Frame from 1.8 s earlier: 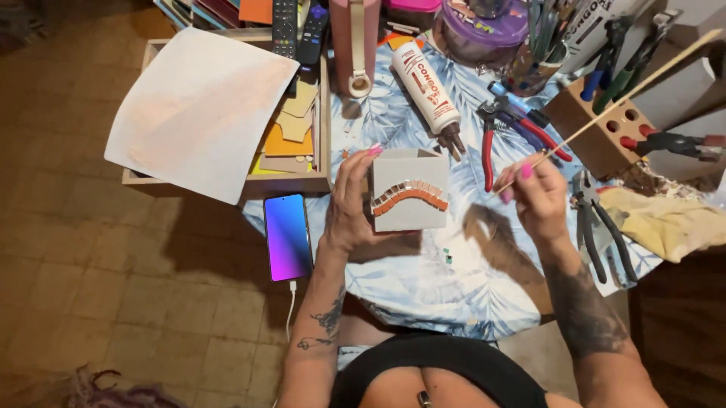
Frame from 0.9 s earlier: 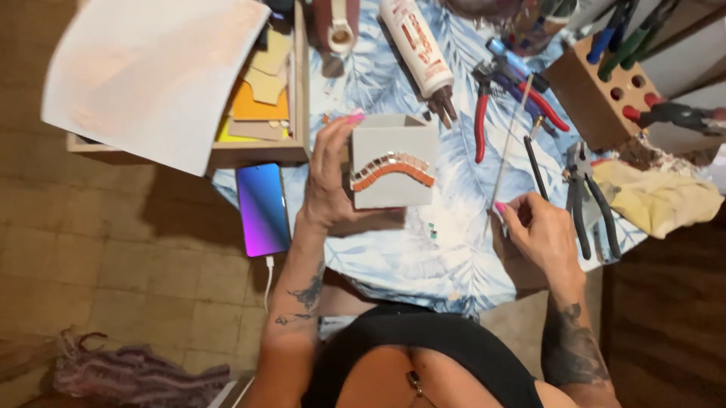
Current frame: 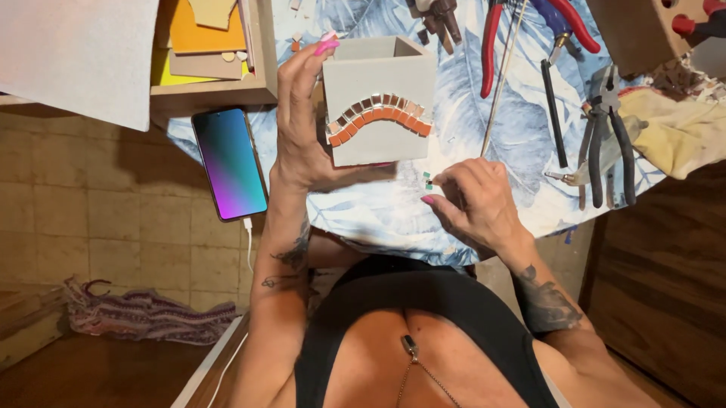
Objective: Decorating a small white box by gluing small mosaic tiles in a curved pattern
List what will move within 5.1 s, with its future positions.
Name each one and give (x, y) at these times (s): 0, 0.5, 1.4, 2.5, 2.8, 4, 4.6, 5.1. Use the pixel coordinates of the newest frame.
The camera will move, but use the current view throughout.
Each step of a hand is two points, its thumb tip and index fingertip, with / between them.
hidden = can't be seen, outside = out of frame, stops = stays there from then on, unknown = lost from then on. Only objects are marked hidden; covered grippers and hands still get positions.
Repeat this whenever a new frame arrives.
tiny mirror mosaic tile: hidden hidden (440, 184) (441, 156) (434, 121) (429, 120) stops
right hand: (427, 198)/(441, 184) (435, 190)/(444, 190) (446, 190)/(441, 171) (446, 162)/(442, 158) (445, 122)/(447, 116) (446, 127)/(438, 118) (443, 171)/(433, 118) (474, 87)/(511, 101)

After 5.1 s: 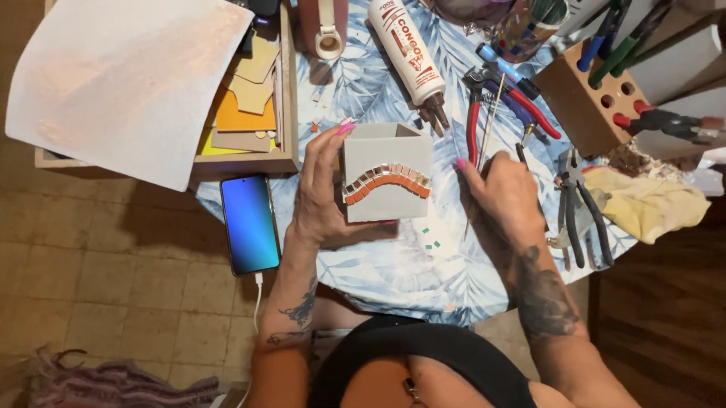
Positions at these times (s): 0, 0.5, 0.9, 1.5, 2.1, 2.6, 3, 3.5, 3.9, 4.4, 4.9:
long wooden skewer: (482, 153) (602, 172) (633, 158) (612, 139) (602, 129) (605, 125) (599, 132) (594, 134) (596, 137) (599, 137) (610, 134)
left hand: (399, 231)/(346, 131) (389, 234)/(340, 140) (396, 214)/(348, 126) stops
right hand: (462, 163)/(494, 174) (636, 161)/(611, 159) (575, 149)/(561, 142) (538, 139)/(522, 122) (521, 142)/(499, 149) (489, 156)/(484, 165) (486, 165)/(480, 173) (481, 165)/(475, 173) (487, 162)/(477, 169) (481, 165)/(471, 171) (488, 159)/(478, 168)

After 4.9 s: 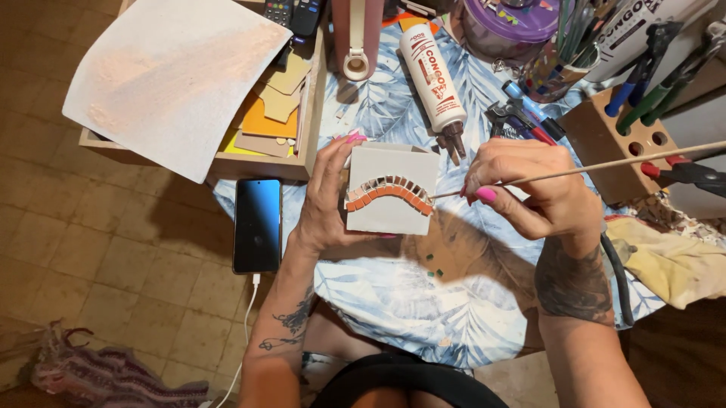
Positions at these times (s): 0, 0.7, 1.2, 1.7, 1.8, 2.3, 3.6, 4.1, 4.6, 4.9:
long wooden skewer: (586, 169) (601, 163) (598, 166) (594, 166) (590, 166) (583, 175) (587, 170) (587, 164) (566, 172) (564, 175)

